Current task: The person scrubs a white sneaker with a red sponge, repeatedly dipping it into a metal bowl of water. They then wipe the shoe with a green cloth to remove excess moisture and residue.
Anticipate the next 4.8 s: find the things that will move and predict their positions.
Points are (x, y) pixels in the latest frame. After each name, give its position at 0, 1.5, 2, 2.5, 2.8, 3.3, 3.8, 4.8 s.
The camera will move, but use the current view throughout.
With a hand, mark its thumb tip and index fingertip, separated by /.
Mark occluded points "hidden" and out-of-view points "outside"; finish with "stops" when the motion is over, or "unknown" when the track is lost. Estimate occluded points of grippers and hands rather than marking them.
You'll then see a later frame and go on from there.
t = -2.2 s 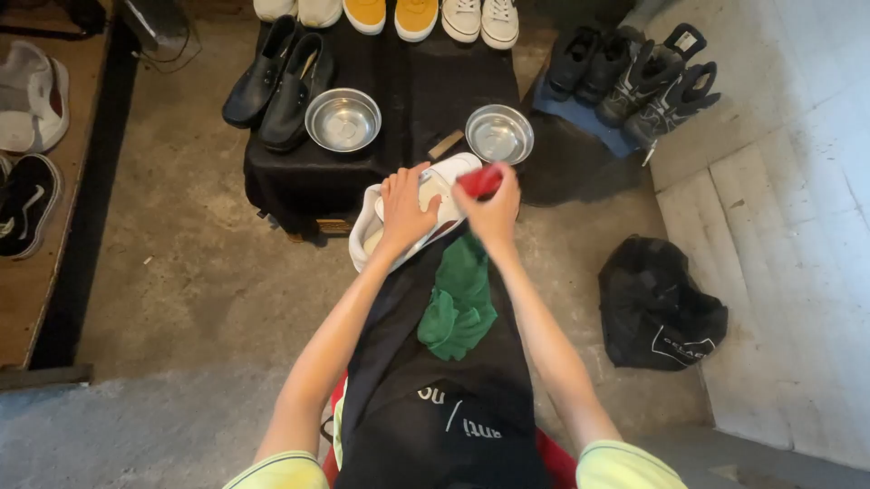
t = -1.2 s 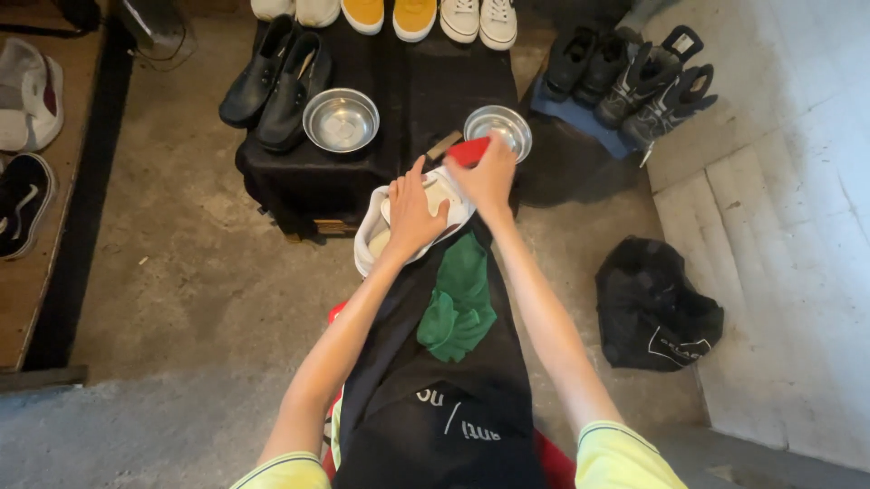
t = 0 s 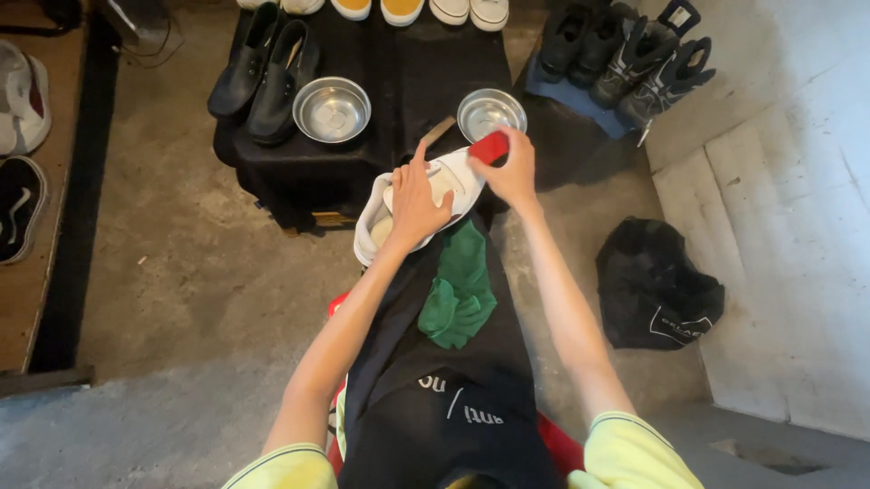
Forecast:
white sneaker with maroon stripe: (415, 206) (413, 203) (417, 195) (429, 177) (419, 178) (420, 178) (433, 136) (423, 171)
red scrubbing brush: (488, 148) hidden hidden hidden (461, 212) (454, 217) (500, 103) (505, 100)
left hand: (450, 197)/(423, 144) (417, 189)/(409, 151) (409, 177)/(416, 156) (412, 192)/(439, 184) (398, 180)/(428, 174) (414, 160)/(404, 119) (415, 145)/(440, 131) (447, 162)/(466, 148)
right hand: (466, 162)/(497, 124) (491, 171)/(496, 165) (525, 178)/(506, 173) (494, 211)/(492, 184) (447, 227)/(475, 191) (434, 241)/(467, 190) (478, 114)/(513, 82) (485, 103)/(520, 85)

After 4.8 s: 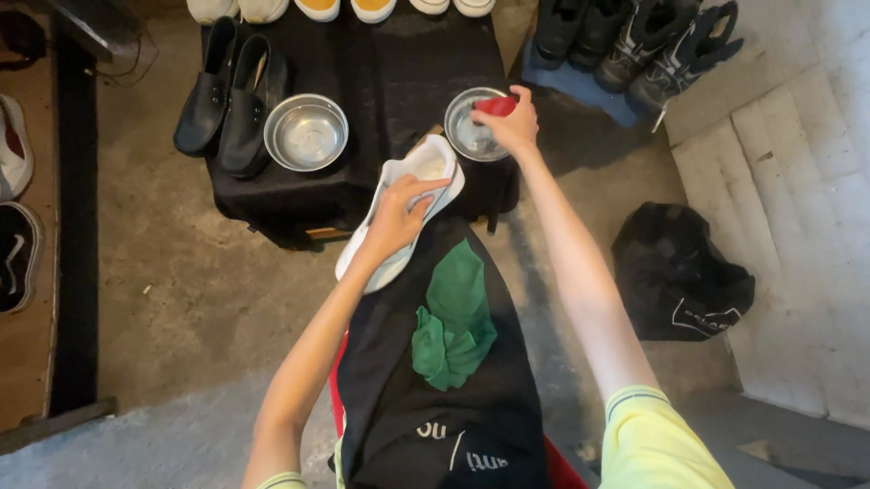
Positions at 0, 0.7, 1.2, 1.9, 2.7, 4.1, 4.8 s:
white sneaker with maroon stripe: (402, 212) (384, 217) (395, 222) (387, 224) (405, 248) (398, 246) (386, 214)
red scrubbing brush: (495, 107) (483, 114) (488, 117) (504, 116) (421, 232) (409, 272) (423, 239)
left hand: (429, 198)/(449, 182) (384, 211)/(401, 194) (417, 202)/(412, 175) (395, 197)/(386, 169) (404, 221)/(395, 190) (388, 227)/(374, 181) (391, 203)/(404, 182)
right hand: (472, 114)/(511, 87) (464, 130)/(497, 86) (470, 135)/(503, 91) (477, 115)/(520, 100) (403, 270)/(415, 205) (408, 316)/(400, 240) (406, 272)/(424, 207)

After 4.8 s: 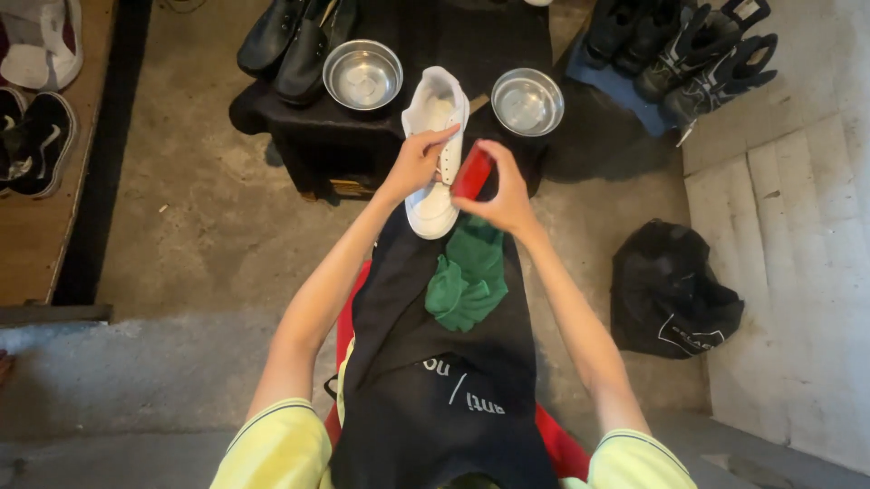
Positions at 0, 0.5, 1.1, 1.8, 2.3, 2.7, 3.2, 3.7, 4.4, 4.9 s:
white sneaker with maroon stripe: (435, 152) (445, 149) (437, 145) (450, 182) (452, 186) stops
red scrubbing brush: (472, 174) (445, 207) (439, 212) (465, 184) (485, 132) (470, 137) (444, 179) (468, 128) (458, 144) (445, 185)
left hand: (441, 143)/(459, 124) (458, 158)/(466, 136) (452, 155)/(449, 132) (444, 171)/(440, 143) (455, 161)/(450, 104) (440, 153)/(438, 111) (435, 137)/(439, 106) (444, 172)/(442, 114) (440, 172)/(436, 105) (435, 175)/(435, 108)
right hand: (449, 203)/(479, 144) (425, 239)/(454, 177) (425, 249)/(447, 182) (444, 221)/(476, 153) (457, 164)/(499, 99) (446, 175)/(479, 99) (433, 225)/(445, 138) (448, 169)/(483, 88) (442, 194)/(460, 108) (438, 230)/(441, 147)

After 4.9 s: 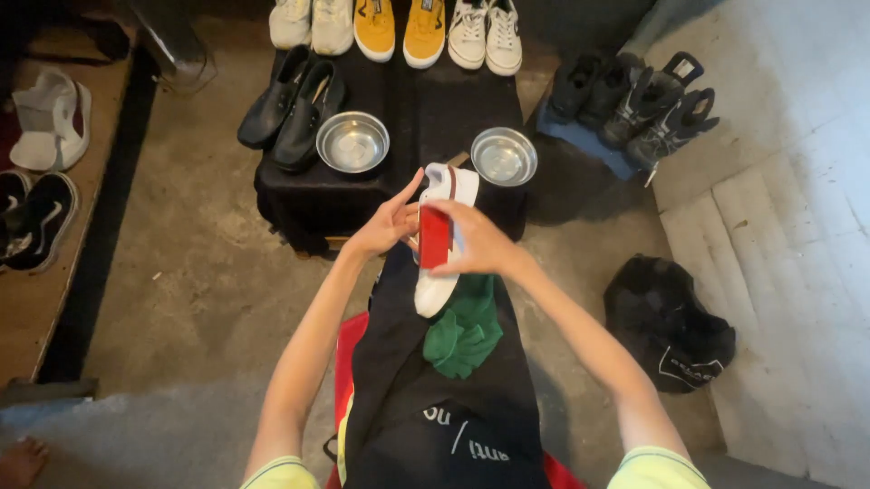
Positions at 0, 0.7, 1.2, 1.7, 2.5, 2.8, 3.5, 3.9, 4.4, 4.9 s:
white sneaker with maroon stripe: (443, 239) (443, 239) (439, 236) (440, 239) (440, 204) stops
red scrubbing brush: (434, 236) (435, 223) (451, 191) (437, 228) (472, 155) (460, 173) (467, 157) (473, 125) (461, 177) (472, 172)
left hand: (424, 229)/(419, 169) (425, 229)/(424, 172) (421, 226)/(414, 169) (425, 210)/(417, 166) (432, 209)/(428, 160) (426, 212)/(429, 159) (436, 211)/(445, 164) (444, 212)/(456, 169) (432, 210)/(442, 167) (435, 206)/(444, 160)
right hand: (430, 279)/(428, 203) (431, 264)/(429, 188) (434, 224)/(459, 161) (426, 270)/(437, 198) (449, 196)/(482, 125) (452, 209)/(456, 138) (464, 196)/(456, 123) (473, 173)/(467, 89) (467, 222)/(448, 139) (468, 213)/(472, 141)

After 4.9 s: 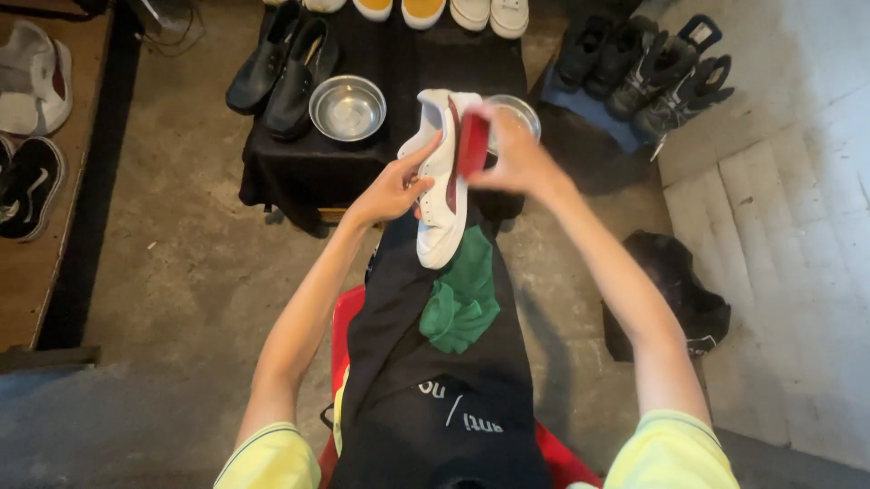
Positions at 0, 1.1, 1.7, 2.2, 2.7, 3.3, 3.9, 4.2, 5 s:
red scrubbing brush: (472, 144) (444, 186) (441, 160) (447, 187) (458, 153) (434, 180) (432, 202) (442, 200) (462, 172)
left hand: (432, 179)/(442, 130) (427, 173)/(438, 127) (429, 187)/(441, 124) (431, 176)/(439, 124) (430, 169)/(440, 129) (425, 150)/(441, 132) (434, 153)/(441, 135) (424, 149)/(432, 130) (440, 152)/(445, 138)
right hand: (466, 187)/(472, 110) (434, 225)/(437, 150) (415, 203)/(455, 120) (423, 230)/(454, 152) (426, 187)/(479, 118) (412, 212)/(446, 137) (411, 238)/(443, 169) (424, 237)/(457, 168) (433, 214)/(467, 147)

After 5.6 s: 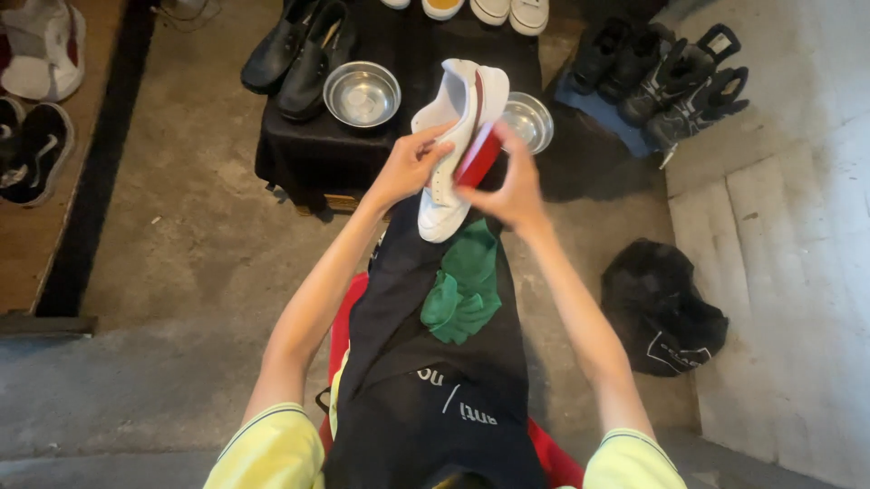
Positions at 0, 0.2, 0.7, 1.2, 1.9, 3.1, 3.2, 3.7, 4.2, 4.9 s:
red scrubbing brush: (478, 159) (456, 173) (463, 144) (503, 62) (493, 67) (476, 141) (482, 129) (448, 162) (461, 144) (484, 119)
left hand: (451, 145)/(457, 122) (445, 150)/(454, 120) (440, 154)/(450, 116) (449, 162)/(465, 128) (449, 163)/(465, 129) (437, 151)/(446, 120) (438, 150)/(449, 120) (434, 139)/(447, 112) (437, 149)/(450, 117) (436, 161)/(452, 124)
right hand: (451, 194)/(495, 127) (435, 212)/(458, 140) (452, 180)/(466, 108) (477, 106)/(519, 12) (467, 101)/(504, 27) (465, 185)/(484, 101) (462, 169)/(496, 89) (429, 204)/(452, 123) (435, 184)/(475, 105) (449, 144)/(505, 87)

